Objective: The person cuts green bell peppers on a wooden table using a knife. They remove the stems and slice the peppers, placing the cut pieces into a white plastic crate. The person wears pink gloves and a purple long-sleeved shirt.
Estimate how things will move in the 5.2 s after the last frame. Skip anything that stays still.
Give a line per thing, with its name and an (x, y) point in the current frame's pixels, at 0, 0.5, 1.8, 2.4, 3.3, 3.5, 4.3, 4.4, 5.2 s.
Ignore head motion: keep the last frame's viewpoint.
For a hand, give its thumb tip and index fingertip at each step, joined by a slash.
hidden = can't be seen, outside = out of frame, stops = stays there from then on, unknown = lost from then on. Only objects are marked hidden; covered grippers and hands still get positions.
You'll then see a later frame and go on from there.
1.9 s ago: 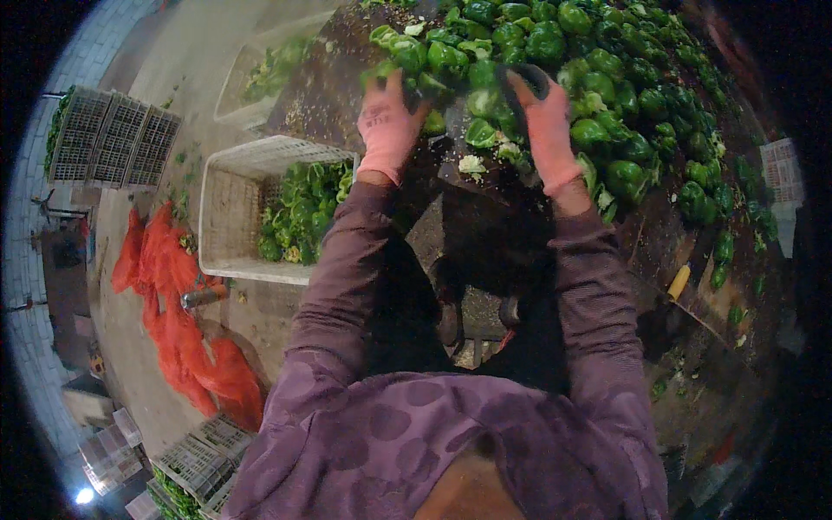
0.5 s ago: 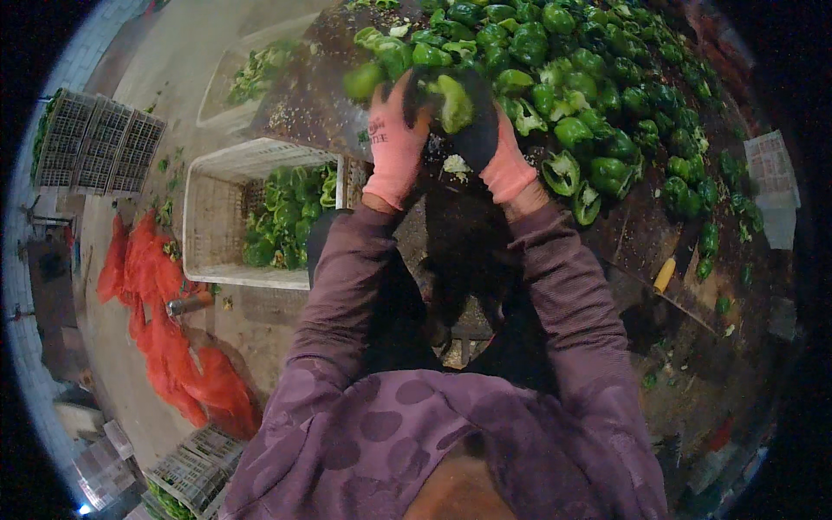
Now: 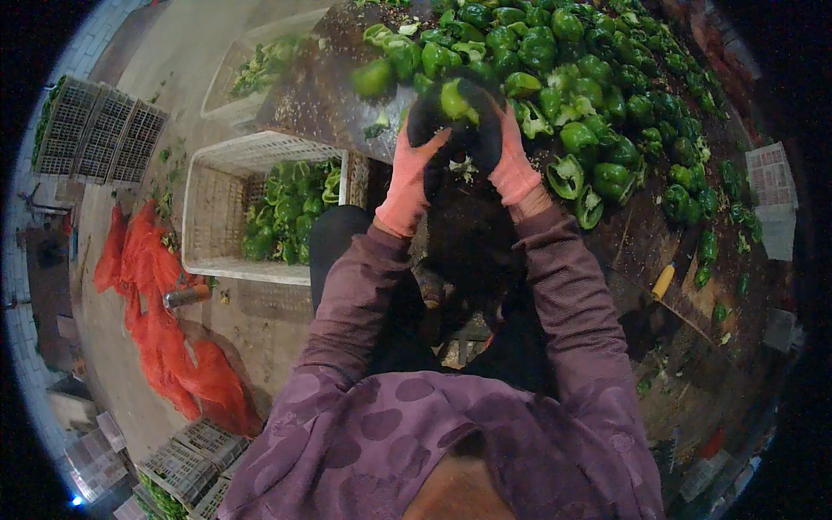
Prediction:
light green pepper piece: (456, 100) (451, 105) (415, 121) stops
green bell pepper: (373, 79) (373, 79) (276, 135) hidden hidden hidden hidden hidden hidden
left hand: (451, 131)/(438, 102) (447, 126)/(452, 114) (386, 89)/(363, 66) (477, 135)/(457, 93) (448, 122)/(439, 102) (473, 142)/(461, 103) (482, 155)/(467, 117) (472, 139)/(462, 116) (506, 151)/(506, 106)
right hand: (467, 98)/(461, 78) (471, 89)/(462, 78) (414, 42)/(406, 37) (484, 97)/(488, 84) (493, 91)/(485, 89) (485, 87)/(490, 87) (512, 95)/(505, 90) (521, 89)/(512, 83) (563, 185)/(572, 153)

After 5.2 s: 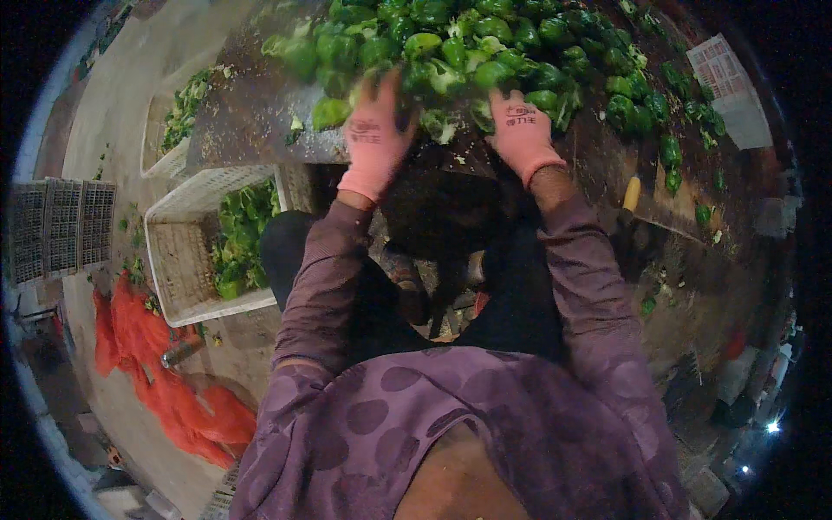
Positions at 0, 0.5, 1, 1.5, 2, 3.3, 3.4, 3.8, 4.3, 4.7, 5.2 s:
hollow green pepper half: (500, 123) (500, 123) (500, 123) (500, 123) (500, 123) (484, 108) (480, 95) (269, 86) hidden hidden hidden
left hand: (419, 112)/(404, 69) (461, 106)/(455, 87) (448, 100)/(451, 74) (483, 120)/(467, 83) (494, 121)/(492, 93) (437, 103)/(426, 81) (426, 101)/(415, 76) (352, 86)/(341, 64) (357, 86)/(340, 72) (386, 106)/(391, 88) (400, 112)/(395, 89)
right hand: (493, 127)/(493, 93) (470, 114)/(473, 82) (524, 103)/(519, 75) (492, 82)/(493, 73) (577, 83)/(572, 74) (491, 115)/(481, 91) (484, 94)/(475, 73) (280, 74)/(268, 47) (397, 63)/(385, 71) (395, 94)/(390, 75) (406, 77)/(411, 66)

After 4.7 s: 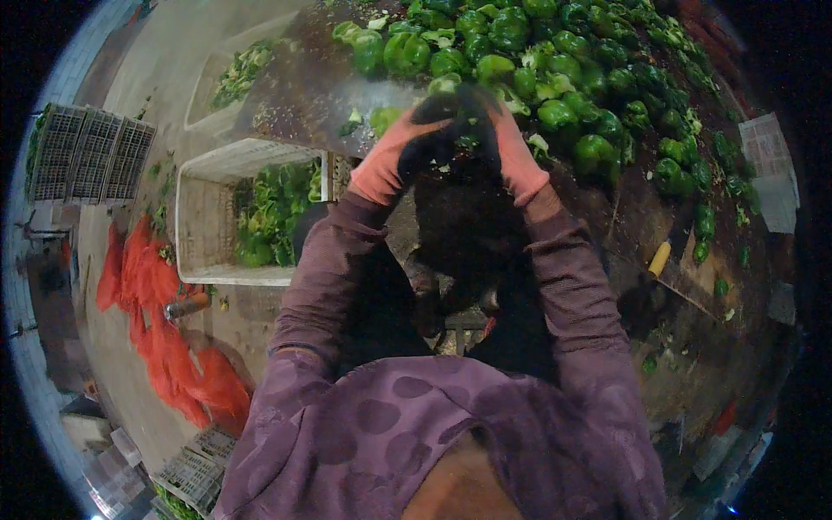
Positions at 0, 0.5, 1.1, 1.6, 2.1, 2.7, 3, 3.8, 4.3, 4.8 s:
cut green pepper: (455, 107) (462, 105) (475, 105) (479, 105) (492, 114) (500, 109) (504, 106) (433, 96) hidden hidden
green pepper half: hidden hidden hidden hidden hidden hidden hidden hidden (459, 95) (485, 105)
left hand: (454, 123)/(462, 105) (466, 132)/(466, 108) (470, 129)/(459, 99) (430, 101)/(418, 84) (454, 101)/(450, 70) (480, 110)/(471, 71) (456, 147)/(476, 116) (405, 114)/(418, 87) (447, 107)/(444, 91) (484, 176)/(486, 139)
right hand: (465, 113)/(464, 93) (479, 99)/(485, 88) (487, 105)/(484, 94) (495, 94)/(499, 85) (512, 89)/(504, 82) (496, 89)/(496, 73) (536, 83)/(543, 73) (417, 79)/(425, 61) (493, 80)/(489, 69) (470, 113)/(486, 88)

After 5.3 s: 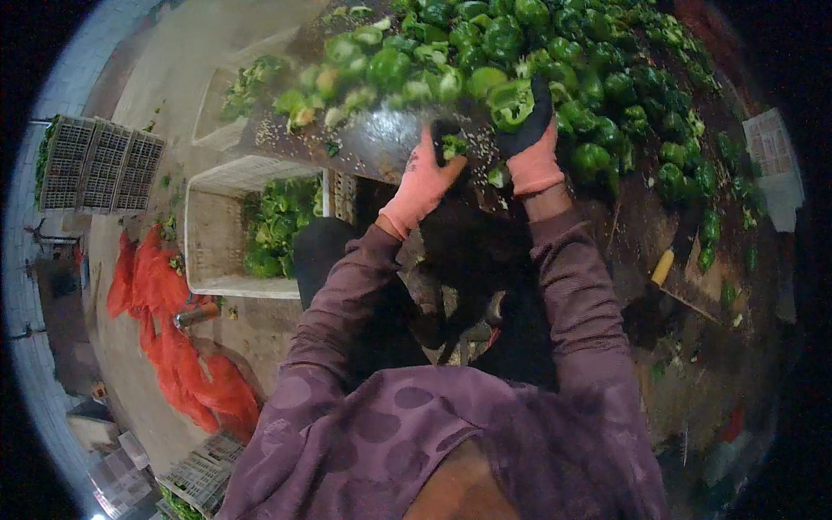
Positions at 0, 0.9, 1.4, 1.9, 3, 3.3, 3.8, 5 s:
green bell pepper: hidden (433, 84) (449, 101) (462, 96) (475, 124) (468, 124) (465, 116) hidden
left hand: (469, 163)/(444, 120) (410, 73)/(389, 63) (434, 119)/(434, 91) (437, 116)/(426, 80) (428, 124)/(405, 89) (424, 118)/(414, 90) (409, 108)/(412, 87) (472, 91)/(474, 69)
right hand: (532, 90)/(504, 73) (444, 102)/(455, 78) (440, 114)/(460, 83) (472, 107)/(461, 90) (496, 95)/(500, 84) (482, 96)/(481, 87) (483, 87)/(481, 76) (550, 63)/(546, 56)

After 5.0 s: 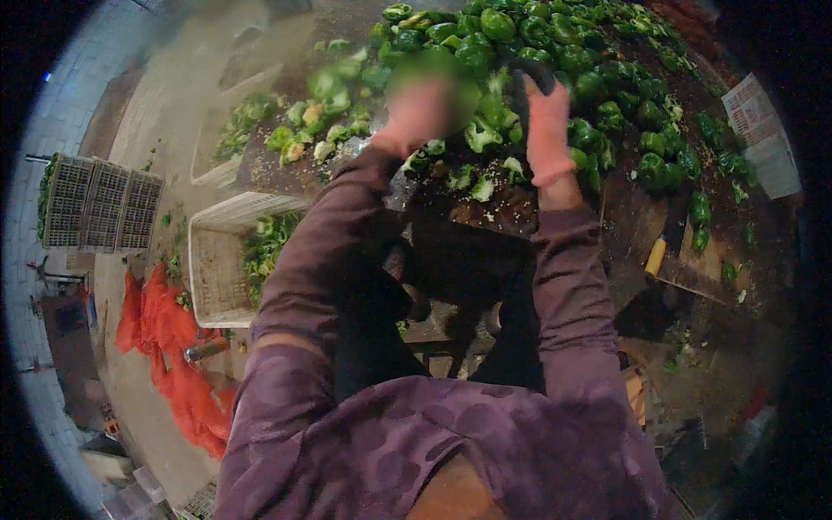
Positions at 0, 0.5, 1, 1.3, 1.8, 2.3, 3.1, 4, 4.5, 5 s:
green pepper pieces: hidden hidden hidden (447, 146) (455, 145) (461, 150) (456, 150) (416, 154) (275, 192) hidden
left hand: (451, 110)/(451, 88) (475, 106)/(476, 84) (472, 127)/(470, 112) (457, 158)/(449, 134) (452, 157)/(439, 124) (448, 163)/(449, 142) (449, 172)/(455, 157) (405, 164)/(407, 146) (281, 203)/(270, 187) (377, 140)/(382, 120)
right hand: (519, 74)/(516, 67) (522, 86)/(520, 79) (475, 111)/(476, 95) (469, 132)/(461, 125) (472, 126)/(456, 131) (471, 145)/(451, 146) (460, 175)/(466, 155) (444, 136)/(425, 147) (436, 104)/(424, 98) (422, 141)/(414, 112)

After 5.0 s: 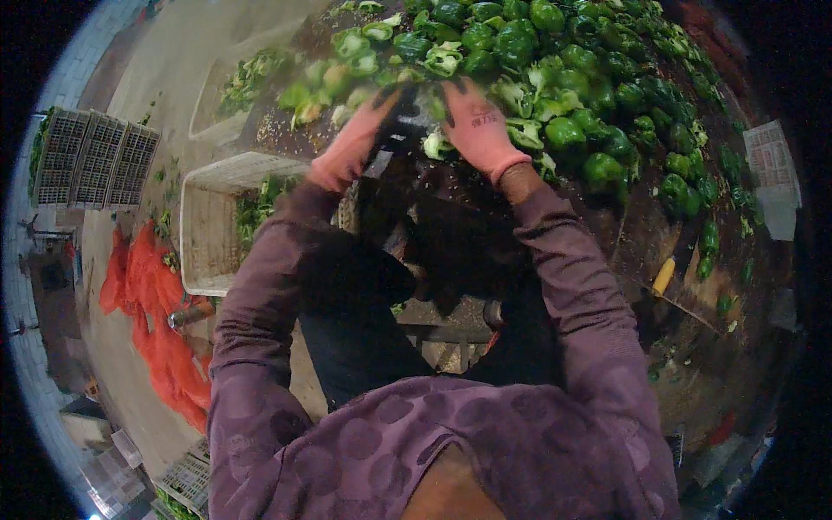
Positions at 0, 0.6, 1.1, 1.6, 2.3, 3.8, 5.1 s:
green pepper chunk: (435, 107) (454, 106) (442, 115) (443, 123) (415, 111) hidden hidden
pale pepper core: (437, 146) (437, 146) (437, 146) (437, 146) (437, 146) (437, 141) (333, 106)
left hand: (400, 116)/(406, 96) (432, 135)/(430, 110) (426, 133)/(423, 110) (424, 110)/(427, 101) (414, 121)/(408, 89) (454, 149)/(450, 116) (373, 112)/(369, 85)
right hand: (445, 122)/(441, 90) (417, 145)/(422, 113) (461, 98)/(466, 84) (452, 139)/(447, 102) (454, 110)/(480, 84) (446, 155)/(440, 123) (362, 119)/(357, 100)

